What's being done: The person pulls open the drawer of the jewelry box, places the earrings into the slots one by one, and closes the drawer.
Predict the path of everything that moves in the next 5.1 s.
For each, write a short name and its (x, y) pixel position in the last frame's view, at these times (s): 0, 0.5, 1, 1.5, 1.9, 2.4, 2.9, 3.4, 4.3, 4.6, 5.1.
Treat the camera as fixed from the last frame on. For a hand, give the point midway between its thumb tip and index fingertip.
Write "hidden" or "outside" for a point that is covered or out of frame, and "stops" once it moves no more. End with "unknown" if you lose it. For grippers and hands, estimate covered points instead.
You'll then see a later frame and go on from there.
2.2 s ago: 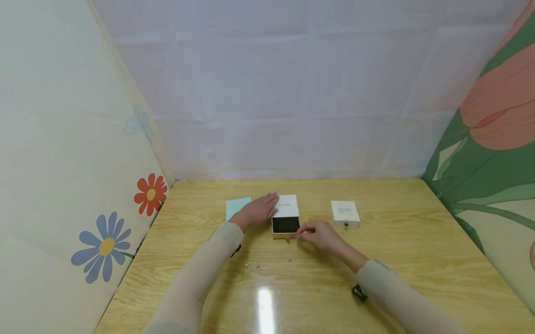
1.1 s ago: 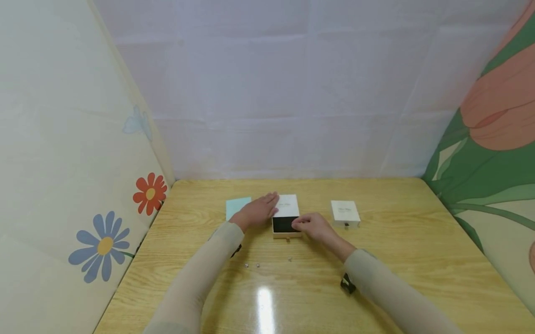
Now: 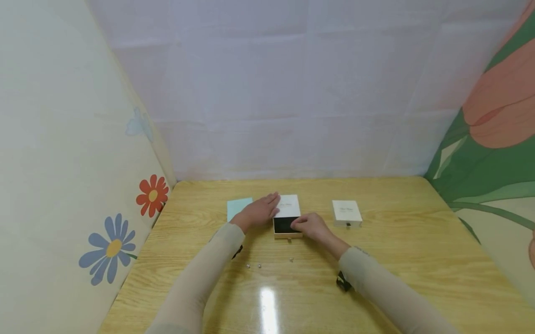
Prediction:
right hand: (296, 228) (297, 229) (299, 230) (298, 231) (298, 230) (300, 226) (301, 227) (298, 242) (296, 264) stops

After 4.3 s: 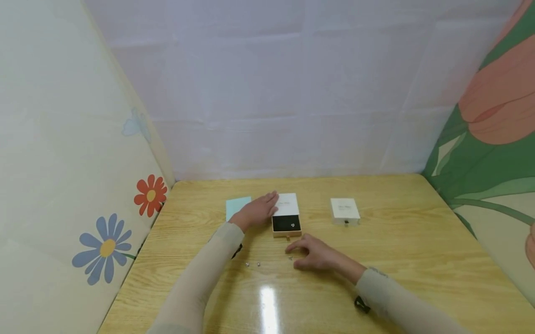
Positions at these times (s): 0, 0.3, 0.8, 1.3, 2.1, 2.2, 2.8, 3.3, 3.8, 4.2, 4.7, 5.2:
small silver earring: (290, 258) (290, 258) (290, 258) (290, 258) (289, 248) (288, 245) (287, 232) hidden hidden hidden hidden hidden
right hand: (294, 262) (294, 264) (293, 263) (293, 263) (292, 255) (292, 253) (290, 236) (284, 228) stops

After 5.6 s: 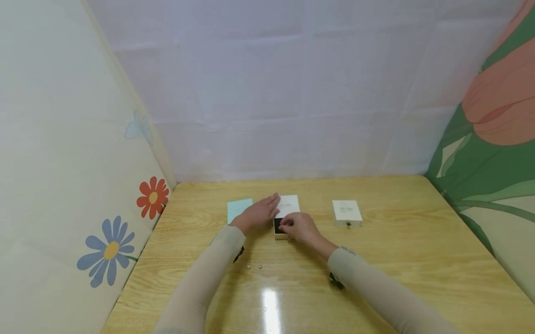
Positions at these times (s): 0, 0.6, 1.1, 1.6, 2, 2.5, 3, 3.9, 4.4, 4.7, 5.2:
right hand: (284, 230) (285, 230) (285, 229) (287, 228) (288, 229) (291, 226) (294, 217) (300, 224) (298, 234) (296, 241) (292, 244)

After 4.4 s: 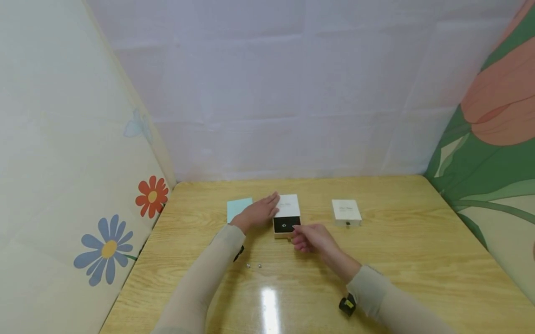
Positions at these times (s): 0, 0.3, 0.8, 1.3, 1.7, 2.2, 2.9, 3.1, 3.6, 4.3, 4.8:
right hand: (298, 233) (295, 240) (291, 243) (291, 242) (289, 242) (290, 241) (290, 238) (289, 237) (290, 234) (289, 230) (288, 229)

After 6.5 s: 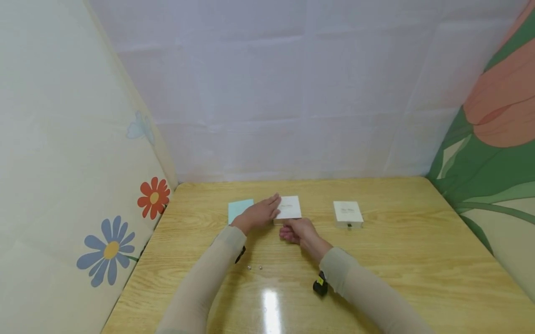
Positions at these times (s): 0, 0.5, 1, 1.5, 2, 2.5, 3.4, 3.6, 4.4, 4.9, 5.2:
right hand: (287, 227) (282, 230) (268, 230) (258, 233) (251, 234) (247, 232) stops

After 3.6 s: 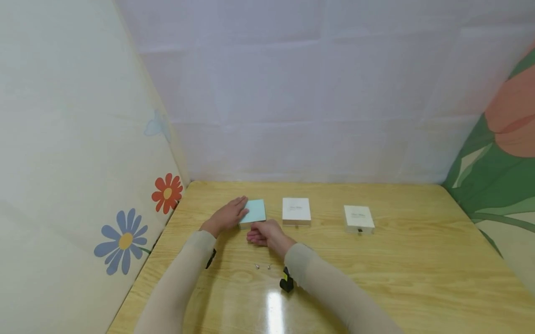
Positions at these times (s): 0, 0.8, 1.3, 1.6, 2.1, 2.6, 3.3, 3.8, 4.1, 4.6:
right hand: (252, 230) (252, 231) (252, 232) (252, 233) (253, 235) (253, 239) (254, 242) (254, 244) stops

